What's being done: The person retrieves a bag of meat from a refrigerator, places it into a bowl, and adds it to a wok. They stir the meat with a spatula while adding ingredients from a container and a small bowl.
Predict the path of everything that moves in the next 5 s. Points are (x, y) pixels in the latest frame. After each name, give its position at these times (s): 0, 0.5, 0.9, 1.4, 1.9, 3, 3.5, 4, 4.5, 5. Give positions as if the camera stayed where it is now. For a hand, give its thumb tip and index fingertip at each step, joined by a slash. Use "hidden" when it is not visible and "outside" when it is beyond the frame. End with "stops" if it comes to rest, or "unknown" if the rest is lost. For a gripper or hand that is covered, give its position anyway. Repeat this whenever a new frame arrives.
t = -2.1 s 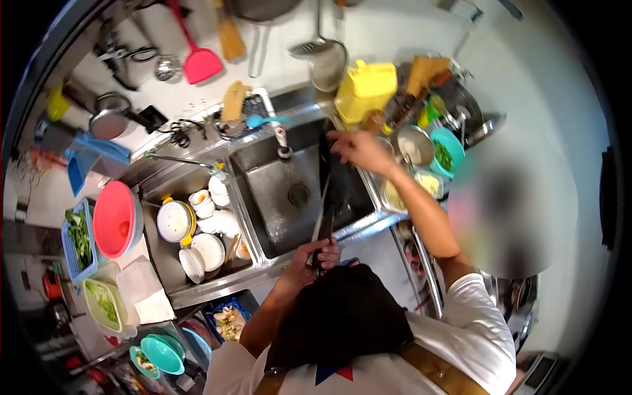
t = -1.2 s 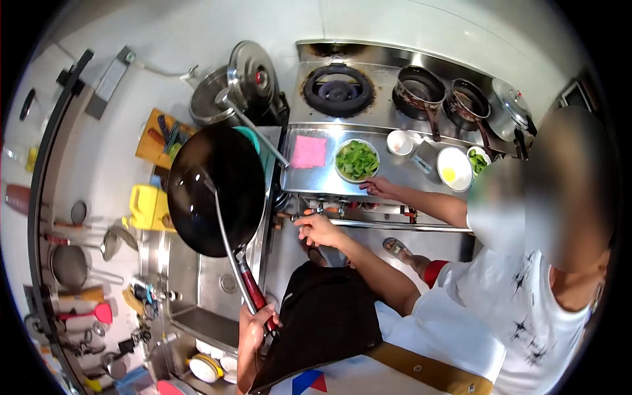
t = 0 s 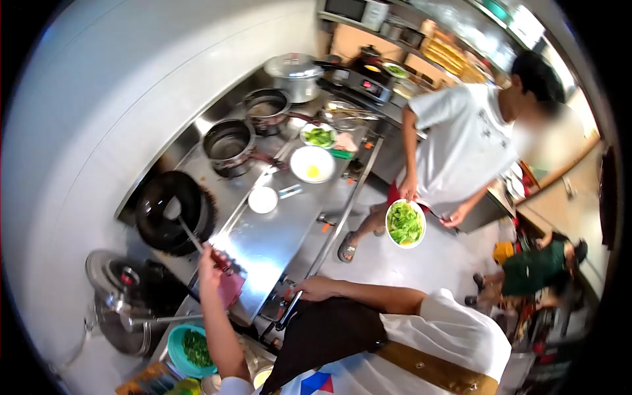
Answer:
left hand: (205, 244)/(215, 249) (265, 293)/(268, 293) (294, 293)/(294, 293) (299, 288)/(292, 293) (296, 294)/(290, 295) (295, 292)/(291, 293) (294, 291)/(291, 293) (295, 289)/(292, 292) (296, 292)/(292, 293) (261, 296)/(254, 294)
right hand: (298, 297)/(291, 296) (313, 294)/(307, 291) (326, 276)/(323, 275) (336, 246)/(327, 244) (337, 237)/(331, 237) (334, 268)/(330, 267) (322, 264)/(316, 260) (317, 263)/(309, 259) (311, 264)/(302, 261) (201, 257)/(203, 258)

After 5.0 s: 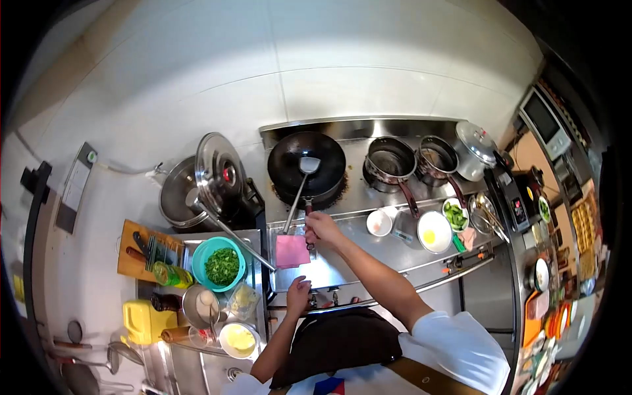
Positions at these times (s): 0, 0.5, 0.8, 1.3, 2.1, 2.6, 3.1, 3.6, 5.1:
long metal spatula: (298, 194) (328, 177) (337, 179) (294, 161) (274, 245) (342, 201) (336, 216) hidden hidden
left hand: (310, 284)/(306, 277) (295, 310)/(291, 306) (299, 327)/(294, 323) (325, 376)/(320, 375) (324, 368)/(330, 372) (340, 323)/(339, 331) (373, 318)/(364, 321) (418, 363)/(411, 358) (496, 353)/(493, 351)
right hand: (305, 219)/(304, 221) (341, 191)/(341, 190) (352, 182)/(354, 185) (328, 182)/(323, 173) (313, 283)/(307, 277) (335, 220)/(331, 227) (422, 364)/(422, 363) outside (525, 368)/(523, 374)

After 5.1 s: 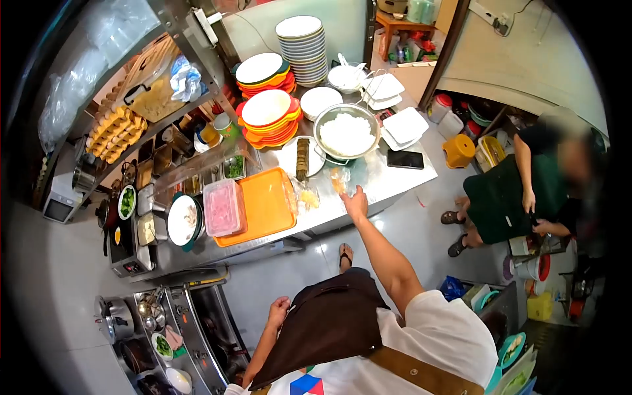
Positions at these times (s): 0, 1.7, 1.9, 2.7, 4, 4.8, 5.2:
clear plastic bag with yellow pastry: (340, 182) (271, 290) (248, 325) (241, 303) (333, 186) stops
left hand: (289, 300)/(289, 297) (255, 264)/(276, 259) (215, 344)/(246, 323) (217, 316)/(249, 313) (332, 190)/(335, 187) (360, 262)/(361, 261) (285, 297)/(285, 292)
right hand: (341, 195)/(357, 187) (273, 206)/(271, 218) (266, 257)/(261, 262) (286, 232)/(278, 242) (342, 192)/(341, 190) (423, 277)/(431, 281) (406, 262)/(407, 261)

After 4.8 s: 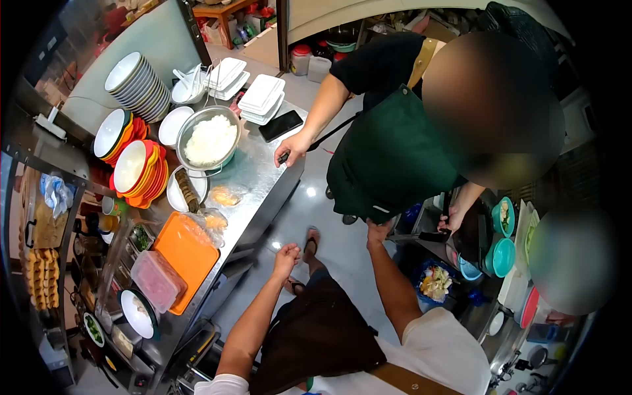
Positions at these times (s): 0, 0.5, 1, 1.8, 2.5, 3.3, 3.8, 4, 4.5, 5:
left hand: (297, 248)/(298, 245) (261, 320)/(259, 316) (307, 389)/(307, 388) outside outside (417, 278)/(411, 251) (492, 275)/(496, 264) (491, 304)/(496, 291) (420, 382)/(428, 359) outside
right hand: (369, 218)/(380, 216) (346, 214)/(346, 213) (346, 234)/(346, 241) (373, 276)/(375, 273) (336, 212)/(337, 223) (495, 237)/(492, 256) (521, 244)/(518, 254) (514, 278)/(511, 274) (422, 334)/(429, 329) outside

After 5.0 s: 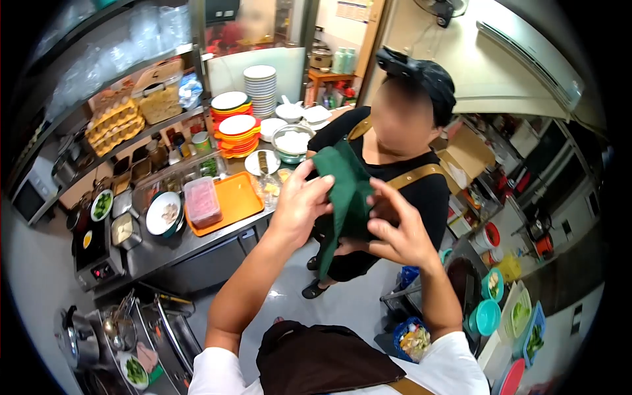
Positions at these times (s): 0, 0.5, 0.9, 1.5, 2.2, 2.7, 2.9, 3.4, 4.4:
steel refrigerator door: (202, 267) (202, 267) (202, 267) (202, 267) (212, 277) (211, 314) (222, 320) (222, 339) (213, 325)
left hand: (332, 176)/(332, 163) (302, 238)/(295, 218) (252, 316)/(244, 309) outside (257, 351)/(256, 352) (231, 328)/(218, 338) (234, 330)/(222, 340) (246, 340)/(231, 353) (234, 334)/(218, 334)
right hand: (370, 227)/(376, 184) (378, 257)/(377, 252) (343, 305)/(339, 299) (260, 304)/(259, 300) (257, 279)/(258, 275) (233, 267)/(234, 270) (230, 260)/(231, 262) (229, 247)/(231, 247) (225, 266)/(226, 267)

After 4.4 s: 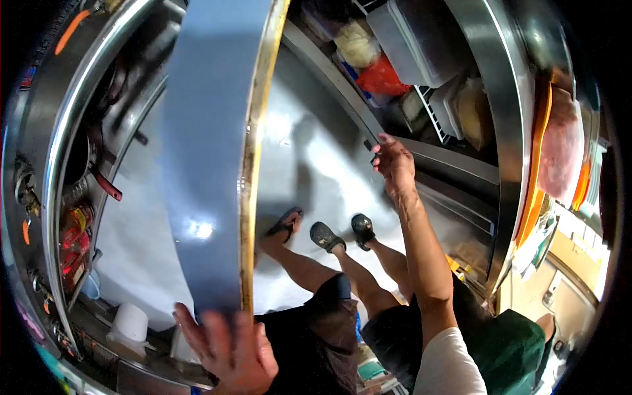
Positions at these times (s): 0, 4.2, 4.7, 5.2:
steel refrigerator door: (217, 158) (251, 165) (231, 164) (242, 166)
red plastic bag: (381, 78) (389, 89) (379, 73) (387, 82)
left hand: (256, 331)/(221, 311) (307, 347)/(300, 334) (248, 342)/(251, 338) (251, 348)/(252, 338)
right hand: (392, 139)/(382, 135) (383, 91)/(395, 88) (368, 75)/(381, 79) (397, 91)/(399, 84)

